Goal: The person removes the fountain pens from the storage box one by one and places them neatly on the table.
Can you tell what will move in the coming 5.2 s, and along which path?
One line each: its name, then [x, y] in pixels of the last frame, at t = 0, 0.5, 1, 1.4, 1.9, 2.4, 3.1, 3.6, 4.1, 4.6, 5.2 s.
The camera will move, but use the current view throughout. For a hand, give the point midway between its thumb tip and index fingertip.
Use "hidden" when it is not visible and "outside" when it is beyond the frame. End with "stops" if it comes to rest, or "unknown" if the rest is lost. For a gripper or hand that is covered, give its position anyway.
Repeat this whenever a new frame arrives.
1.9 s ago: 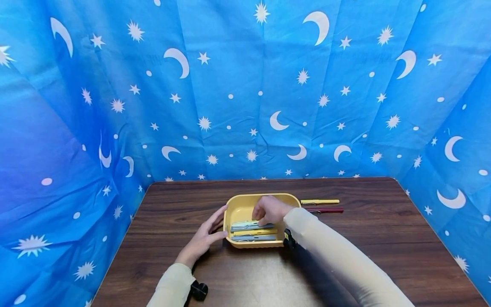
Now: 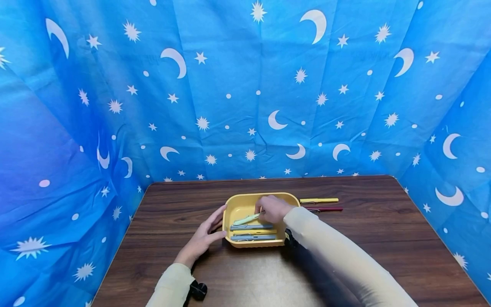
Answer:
mint green fountain pen: [254, 217] [254, 216] [255, 216] [257, 215] [258, 212] [261, 210] [274, 203] [290, 198] [309, 195] [323, 199] [327, 206]
right hand: [247, 216] [247, 216] [247, 213] [249, 213] [250, 209] [254, 208] [267, 203] [283, 198] [302, 194] [314, 198] [319, 206]

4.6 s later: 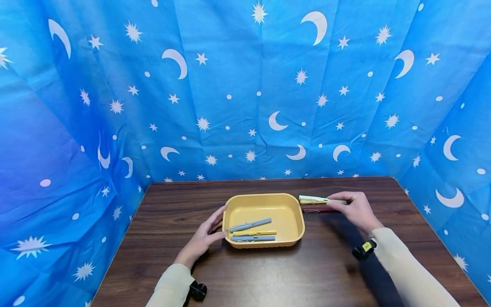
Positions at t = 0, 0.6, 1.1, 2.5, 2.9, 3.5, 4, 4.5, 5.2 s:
mint green fountain pen: [323, 200] [327, 207] [327, 214] [328, 220] stops
right hand: [314, 199] [319, 207] [318, 213] [320, 219] [319, 219] [318, 218] [319, 218] [318, 217] [320, 211]

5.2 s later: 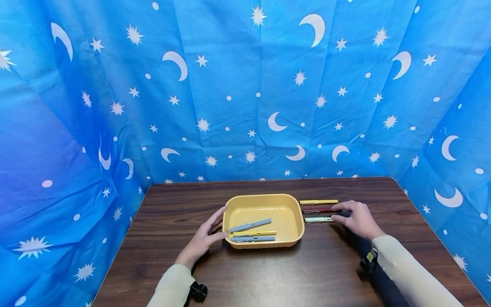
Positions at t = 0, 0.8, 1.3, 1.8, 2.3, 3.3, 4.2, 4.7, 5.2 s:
right hand: [319, 211] [302, 199] [283, 192] [260, 192] [242, 202] [240, 217] [244, 223] [246, 220] [247, 216]

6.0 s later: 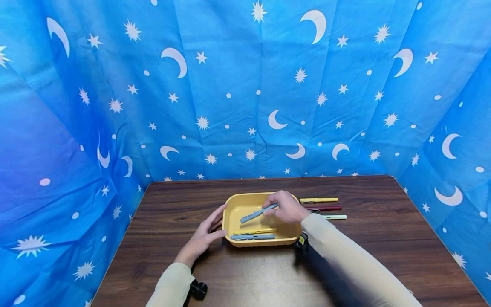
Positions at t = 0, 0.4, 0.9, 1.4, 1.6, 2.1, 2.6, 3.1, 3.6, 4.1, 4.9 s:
blue-gray fountain pen: [259, 212] [262, 210] [269, 206] [280, 205] [286, 204] [304, 205] [322, 210] [328, 218] [329, 227] stops
right hand: [252, 211] [254, 208] [260, 207] [271, 204] [276, 203] [294, 205] [310, 209] [318, 217] [319, 224] stops

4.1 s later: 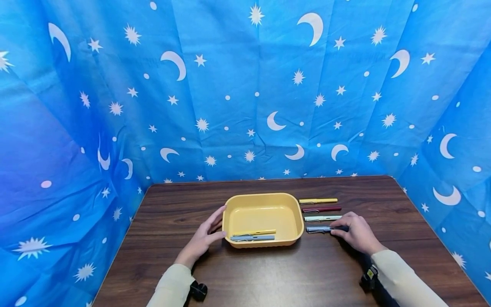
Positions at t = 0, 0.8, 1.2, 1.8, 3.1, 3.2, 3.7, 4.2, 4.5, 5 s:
right hand: [318, 226] [317, 226] [318, 225] [318, 225] [301, 197] [294, 195] [263, 194] [244, 208] [242, 218] [244, 228]

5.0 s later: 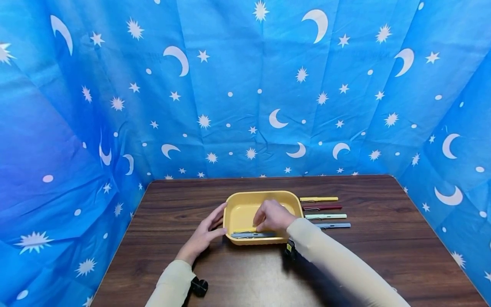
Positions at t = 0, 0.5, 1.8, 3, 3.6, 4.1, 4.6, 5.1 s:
yellow fountain pen: [255, 229] [255, 229] [257, 220] [282, 205] [307, 206] [326, 214] [332, 227] [333, 235]
right hand: [245, 225] [247, 227] [248, 218] [274, 205] [296, 205] [315, 213] [322, 225] [324, 233]

